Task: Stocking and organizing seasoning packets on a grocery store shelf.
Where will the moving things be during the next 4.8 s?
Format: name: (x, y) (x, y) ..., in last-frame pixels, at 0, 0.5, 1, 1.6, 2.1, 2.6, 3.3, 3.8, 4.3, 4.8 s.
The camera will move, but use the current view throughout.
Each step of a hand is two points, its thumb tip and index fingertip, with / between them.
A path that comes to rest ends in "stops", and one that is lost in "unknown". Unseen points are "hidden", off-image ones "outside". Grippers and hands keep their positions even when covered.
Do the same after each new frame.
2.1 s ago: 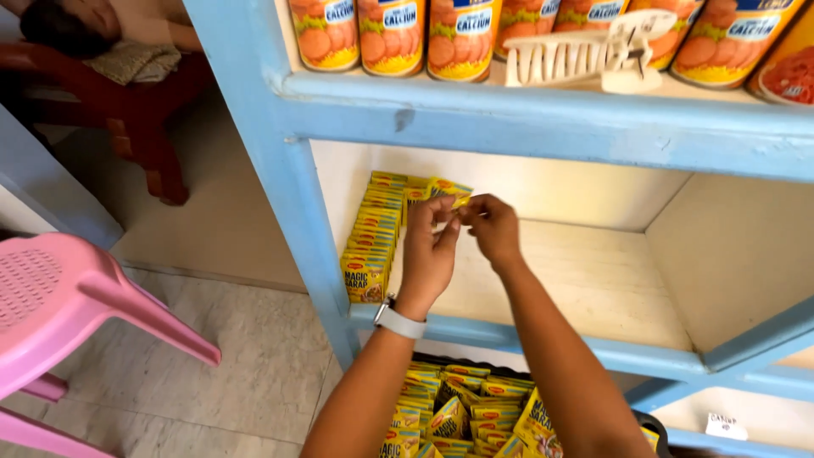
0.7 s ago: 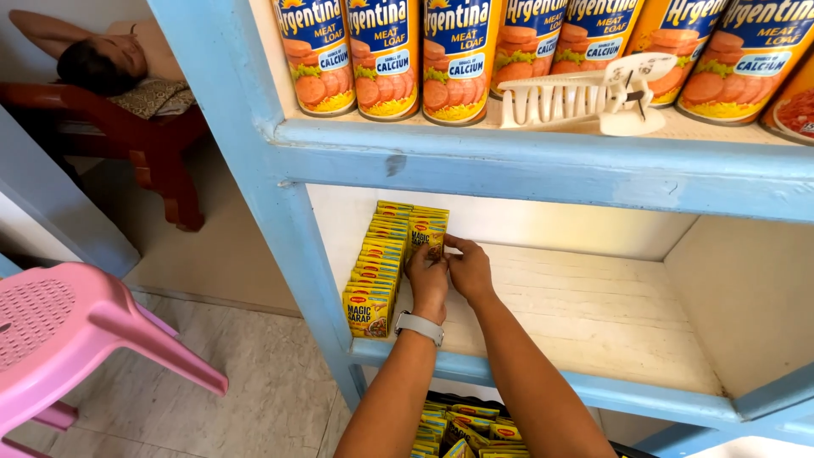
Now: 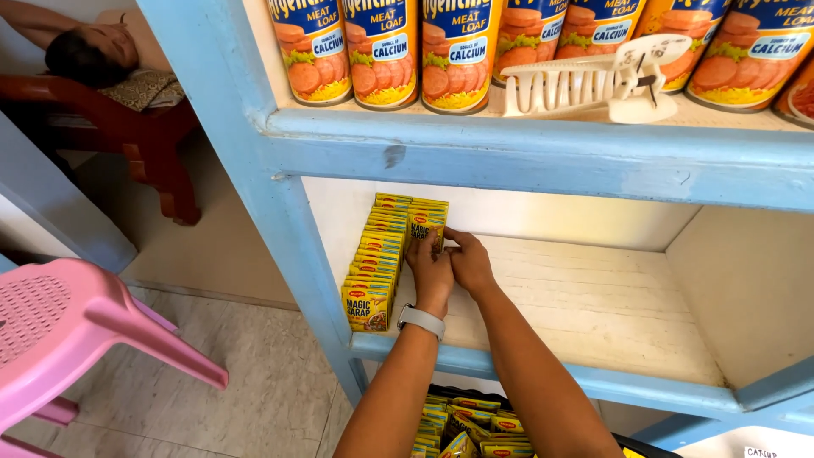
left hand: (444, 253)/(434, 230) (446, 250)/(437, 229) (444, 253)/(435, 228) (444, 251)/(437, 230) (443, 250)/(440, 230) (444, 247)/(442, 236) (499, 316)/(500, 311) (496, 452)/(492, 447) (484, 451)/(490, 442) (492, 454)/(487, 448)
right hand: (451, 250)/(445, 227) (453, 249)/(448, 226) (451, 254)/(444, 223) (450, 251)/(446, 227) (446, 251)/(442, 227) (448, 250)/(447, 223) (518, 381)/(517, 373) (516, 457)/(522, 452) (519, 447)/(528, 444) outside

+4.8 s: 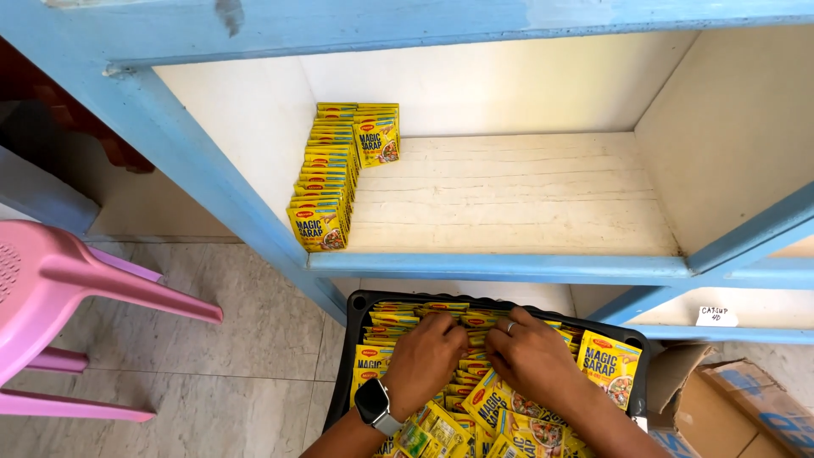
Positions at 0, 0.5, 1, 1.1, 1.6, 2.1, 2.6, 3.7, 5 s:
yellow Magic Sarap seasoning packet: hidden (469, 317) (415, 149) (401, 144) (382, 159) (381, 154) stops
left hand: (464, 353)/(459, 348) (446, 305)/(439, 304) (427, 236)/(425, 207) (425, 232)/(415, 199) (418, 212)/(391, 178) (411, 201)/(390, 171) (404, 200)/(384, 172) (401, 191)/(380, 160) (415, 191)/(384, 169)
right hand: (490, 355)/(499, 352) (494, 329)/(502, 316) (432, 167)/(438, 161) (416, 163)/(423, 157) (399, 177)/(408, 170) (403, 166)/(402, 145) (398, 172)/(404, 140) (394, 170)/(399, 148) (411, 164)/(419, 136)

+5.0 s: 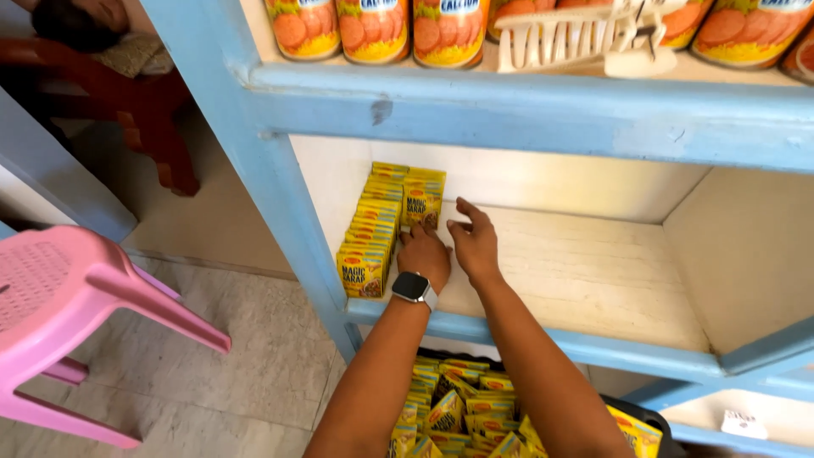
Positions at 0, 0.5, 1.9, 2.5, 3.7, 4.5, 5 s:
yellow Magic Sarap seasoning packet: hidden hidden (495, 364) (441, 221) (420, 210) stops
left hand: (448, 247)/(422, 222) (491, 348)/(487, 345) (477, 356)/(474, 350) (450, 259)/(455, 239) (433, 248)/(426, 222) (442, 251)/(423, 233) (440, 255)/(418, 229)
right hand: (450, 222)/(461, 198) (514, 380)/(510, 366) (511, 381)/(514, 364) (462, 226)/(465, 224) (440, 220)/(440, 213) (436, 227)/(443, 211) (456, 215)/(462, 202)

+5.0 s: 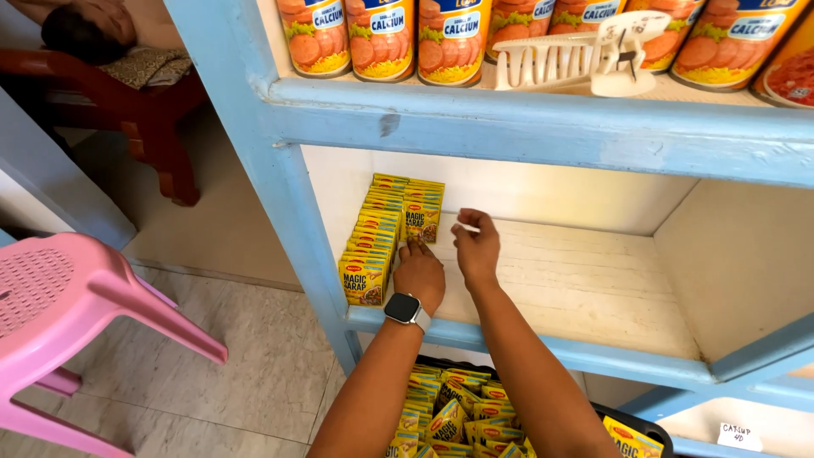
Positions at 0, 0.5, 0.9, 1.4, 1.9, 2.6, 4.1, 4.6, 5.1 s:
yellow Magic Sarap seasoning packet: hidden hidden hidden hidden (500, 395) (438, 241) (422, 230) stops
left hand: (439, 265)/(418, 240) (471, 319)/(469, 300) (495, 413)/(492, 412) (487, 415)/(484, 411) (483, 387)/(479, 383) (455, 299)/(445, 273) (447, 277)/(426, 246) (449, 278)/(426, 241) (448, 278)/(428, 248)
right hand: (455, 226)/(462, 214) (523, 360)/(524, 351) (515, 414)/(523, 408) (509, 421)/(518, 412) (515, 409)/(520, 386) (454, 248)/(460, 245) (434, 237)/(445, 231) stops

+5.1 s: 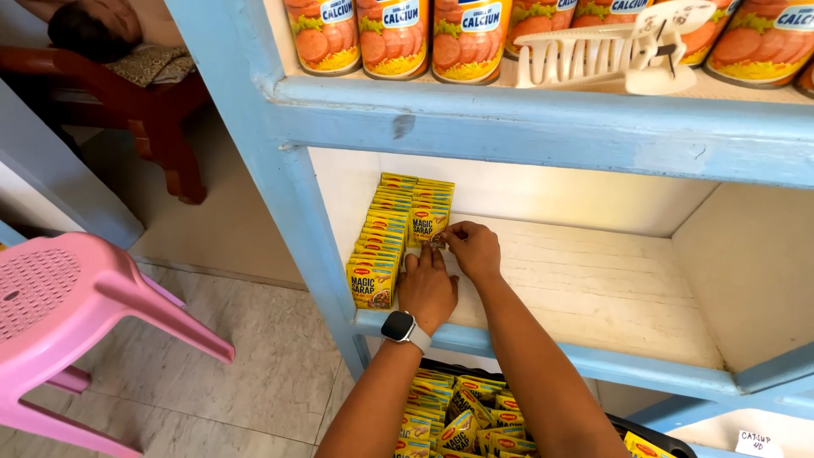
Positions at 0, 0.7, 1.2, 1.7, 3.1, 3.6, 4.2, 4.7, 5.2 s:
yellow Magic Sarap seasoning packet: hidden hidden hidden hidden (462, 273) (446, 252) (433, 222) (427, 232) (426, 231)
left hand: (455, 279)/(434, 248) (455, 275)/(446, 257) (475, 306)/(471, 302) (500, 417)/(494, 405) (463, 282)/(446, 245) (441, 267)/(428, 247) (454, 283)/(450, 257) (462, 285)/(432, 251) (463, 282)/(430, 250)
right hand: (444, 235)/(449, 233) (452, 227)/(455, 226) (523, 380)/(525, 374) (521, 413)/(523, 404) (478, 262)/(474, 258) (477, 253)/(477, 249) (451, 225)/(457, 224) (442, 239)/(447, 235) (441, 235)/(449, 229)

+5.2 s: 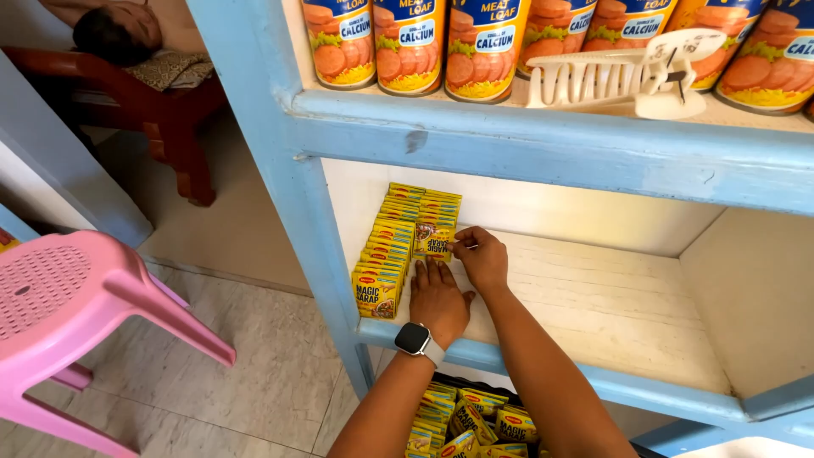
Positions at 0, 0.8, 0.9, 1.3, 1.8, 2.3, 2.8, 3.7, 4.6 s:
yellow Magic Sarap seasoning packet: hidden hidden hidden hidden hidden (518, 404) (471, 254) (436, 240) (432, 239)
left hand: (471, 293)/(438, 261) (468, 289)/(455, 277) (471, 289)/(463, 283) (502, 382)/(502, 376) (496, 429)/(497, 416) (493, 404)/(488, 400) (465, 309)/(465, 303) (457, 290)/(446, 258) (461, 291)/(443, 259)
right hand: (449, 246)/(458, 240) (469, 235)/(473, 233) (467, 247)/(470, 244) (549, 407)/(548, 399) (536, 430)/(541, 415) (538, 422)/(540, 401) (483, 272)/(489, 268) (447, 257)/(455, 252) (449, 255)/(455, 253)

